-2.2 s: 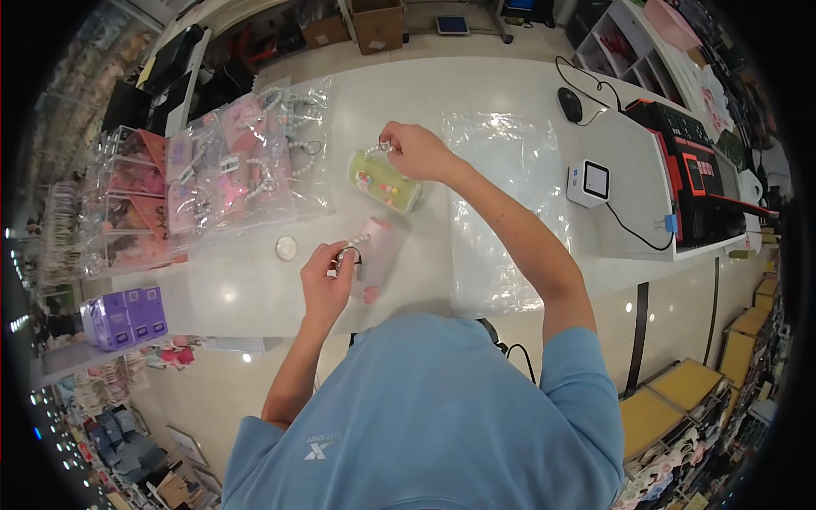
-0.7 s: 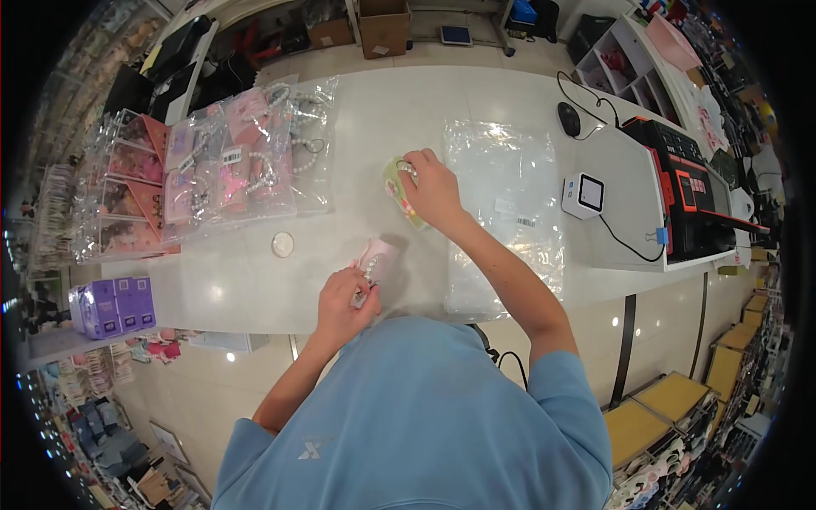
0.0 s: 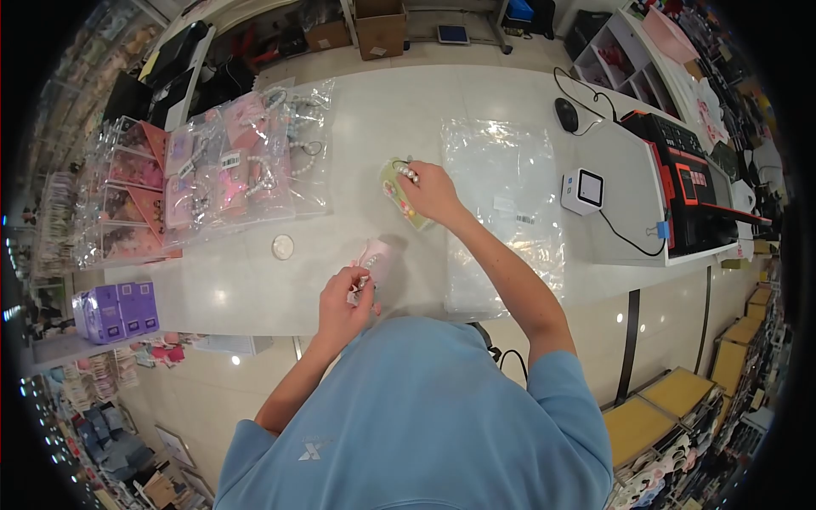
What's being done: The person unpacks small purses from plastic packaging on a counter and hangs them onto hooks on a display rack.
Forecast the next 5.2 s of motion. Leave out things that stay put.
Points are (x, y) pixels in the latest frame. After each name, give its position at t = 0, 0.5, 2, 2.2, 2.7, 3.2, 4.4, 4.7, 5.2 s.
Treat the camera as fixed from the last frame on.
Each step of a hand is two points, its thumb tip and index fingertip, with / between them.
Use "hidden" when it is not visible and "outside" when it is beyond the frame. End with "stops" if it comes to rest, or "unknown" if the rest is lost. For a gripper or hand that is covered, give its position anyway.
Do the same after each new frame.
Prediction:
green purse with pearl handle: (403, 195) (400, 195) (382, 224) (383, 228) (390, 253) (323, 290) (259, 414) (289, 458) (276, 494)
pale pink purse with tulle bow: (374, 265) (374, 268) (361, 251) (371, 263) (365, 279) (322, 332) (283, 430) (310, 469) (299, 499)
left hand: (369, 284)/(365, 275) (365, 292)/(359, 264) (365, 264)/(357, 233) (355, 261)/(350, 231) (377, 243)/(398, 218) (319, 305)/(319, 288) (255, 420)/(245, 408) (286, 463)/(279, 459) (287, 496)/(281, 496)
right hand: (402, 178)/(409, 181) (410, 178)/(405, 165) (387, 235)/(385, 236) (389, 234)/(386, 235) (378, 260)/(382, 243) (335, 302)/(332, 295) (247, 412)/(245, 408) (285, 451)/(279, 449) (281, 493)/(278, 493)

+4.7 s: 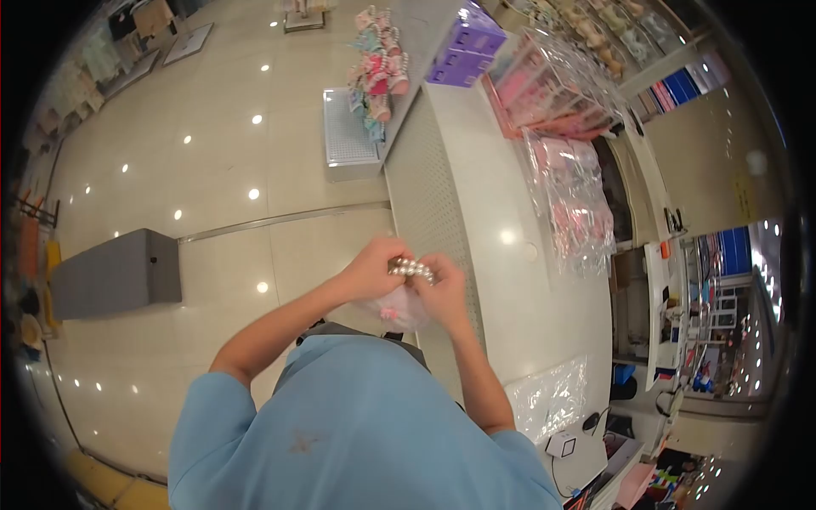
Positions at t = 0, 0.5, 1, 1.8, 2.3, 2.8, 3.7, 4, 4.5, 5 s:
green purse with pearl handle: (411, 280) (269, 225) (250, 118) (306, 1) outside outside outside stops
pale pink purse with tulle bow: (394, 307) (271, 266) (250, 147) (289, 9) outside outside outside stops
left hand: (403, 276)/(408, 266) (263, 240)/(263, 230) (246, 126)/(245, 118) outside outside outside outside stops
right hand: (416, 274)/(418, 267) (274, 234)/(271, 228) (255, 123)/(254, 118) (306, 1)/outside outside outside outside outside stops

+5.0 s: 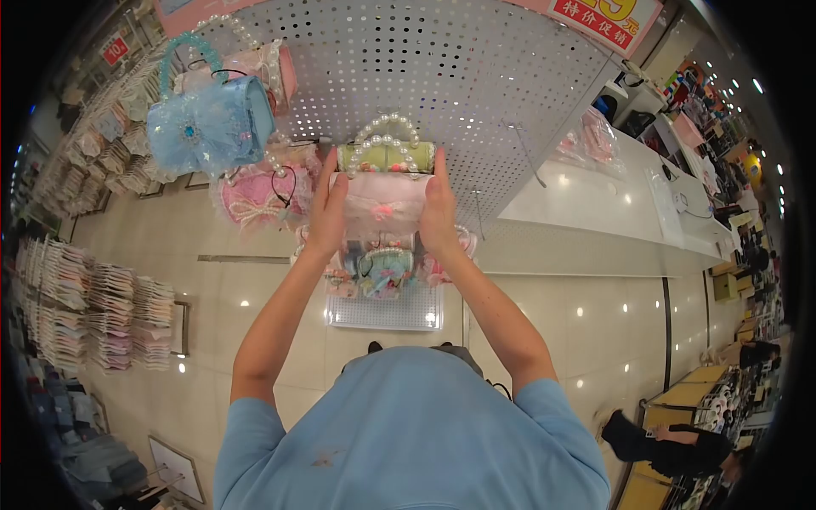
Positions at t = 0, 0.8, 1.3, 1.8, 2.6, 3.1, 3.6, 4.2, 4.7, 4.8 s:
left hand: (343, 177)/(335, 151) (333, 242)/(338, 226) (375, 318)/(383, 330) (459, 338)/(450, 358) (604, 412)/(595, 405) (639, 336)/(631, 333) (640, 263)/(638, 267) (639, 208)/(637, 212) (608, 164)/(609, 170) (610, 167)/(611, 174)
right hand: (431, 178)/(436, 152) (439, 218)/(452, 185) (389, 321)/(389, 327) (457, 337)/(446, 351) (597, 384)/(591, 386) (627, 322)/(624, 323) (634, 261)/(634, 260) (645, 222)/(642, 224) (642, 228)/(643, 219) (640, 226)/(641, 216)

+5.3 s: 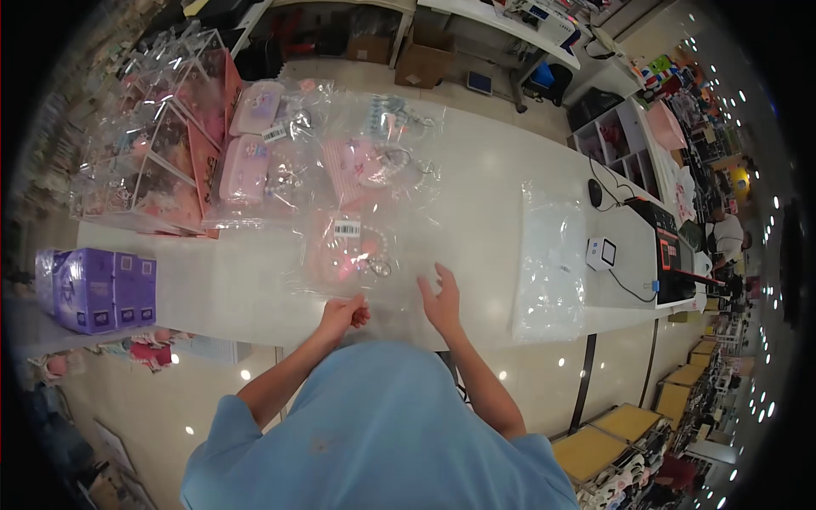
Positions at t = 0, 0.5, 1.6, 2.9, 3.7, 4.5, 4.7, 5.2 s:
clear plastic bag with barcode: (357, 232) (344, 241) (483, 280) stops
pink purse with bright pink ornament: (339, 252) (332, 267) (461, 261) (463, 266) (461, 267) (460, 271) (460, 269) (460, 264)
pink gingham purse: (353, 172) (348, 180) (522, 267) stops
left hand: (361, 295)/(367, 308) (358, 308)/(360, 318) (412, 285)/(415, 293) (412, 279)/(419, 286) (413, 282)/(418, 289) (412, 284)/(412, 294) (414, 288)/(414, 299) (407, 299)/(404, 308)
right hand: (421, 279)/(436, 264) (393, 206)/(390, 213) (488, 305)/(491, 304) (414, 289)/(420, 286) (419, 287)/(420, 290) (422, 294)/(429, 291) (423, 296)/(429, 296) (443, 288)/(448, 290)

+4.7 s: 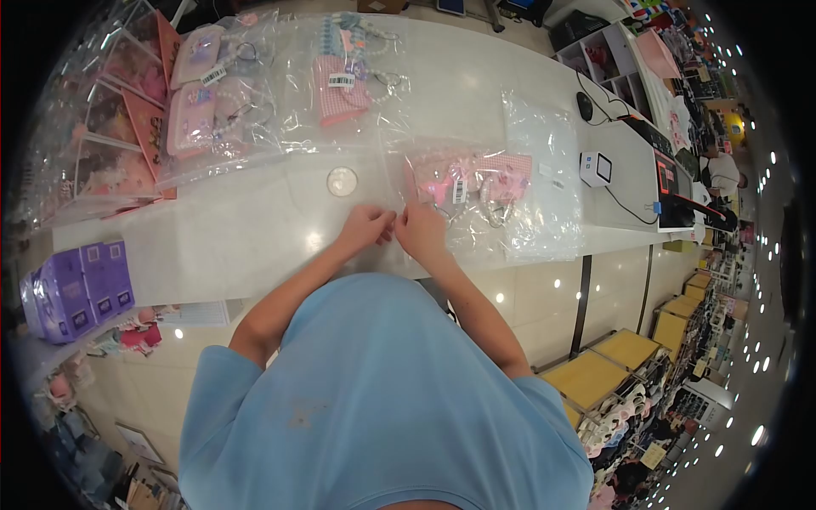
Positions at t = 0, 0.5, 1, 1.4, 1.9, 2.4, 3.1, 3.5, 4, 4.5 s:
pink purse with bright pink ornament: (437, 182) (437, 176) (435, 177) (431, 179) (434, 181) (434, 172) (442, 172) (417, 185) (467, 185) (421, 186)
left hand: (388, 210)/(390, 223) (383, 223)/(380, 234) (396, 237)/(395, 251) (390, 242)/(386, 255) (387, 188)/(381, 189) (383, 196)/(378, 198) (385, 177)/(380, 180) (375, 178)/(372, 180) (376, 154)/(377, 159) (367, 146)/(368, 148)
right hand: (400, 218)/(406, 218) (421, 206)/(427, 208) (409, 219)/(416, 218) (413, 233)/(423, 237) (409, 238)/(419, 241) (418, 188)/(421, 188) (400, 185)/(407, 181) (414, 168)/(422, 169) (409, 183)/(417, 177) (538, 230)/(552, 229)

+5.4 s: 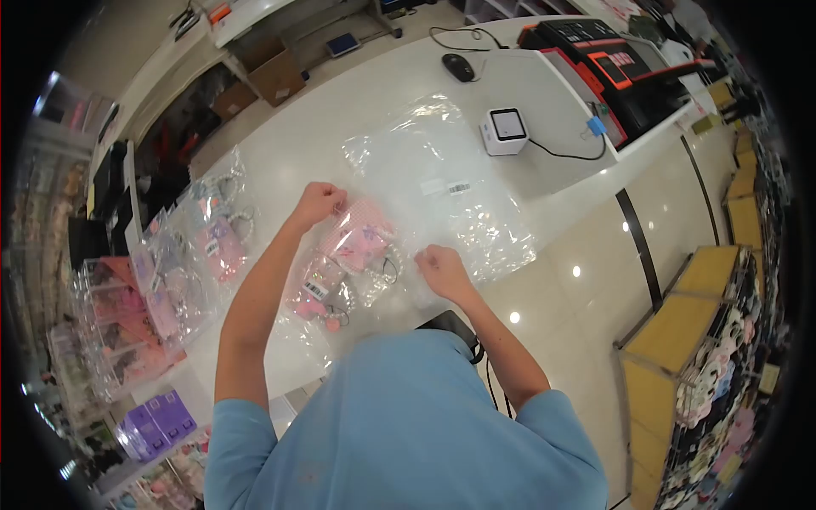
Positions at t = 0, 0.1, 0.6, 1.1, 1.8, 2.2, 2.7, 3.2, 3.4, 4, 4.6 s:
clear plastic bag with barcode: (351, 265) (338, 273) (302, 264) (282, 251) (270, 242) (262, 240) (265, 198) (287, 126) (282, 113) (214, 79) (318, 124)
pink purse with bright pink ornament: (318, 289) (312, 294) (315, 293) (320, 276) (315, 257) (313, 250) (307, 248) (305, 240) stops
pink gingham purse: (360, 233) (353, 234) (322, 221) (313, 210) (316, 201) (311, 212) (314, 213) (317, 176) (304, 166) stops
left hand: (346, 194)/(345, 202) (329, 196)/(330, 203) (247, 184)/(256, 187) (214, 178)/(226, 179) (206, 169)/(217, 171) (182, 164)/(197, 168) (173, 119)/(187, 121) (199, 79)/(209, 79) (198, 84)/(206, 85) (108, 74)/(124, 69) (186, 107)/(194, 107)
right hand: (419, 258)/(428, 266) (411, 252)/(416, 260) (372, 215)/(369, 219) (351, 191)/(353, 198) (342, 167)/(347, 178) (334, 141)/(341, 159) (328, 52)/(342, 73) (333, 18)/(344, 32) (321, 16)/(331, 28) outside (450, 132)/(439, 135)

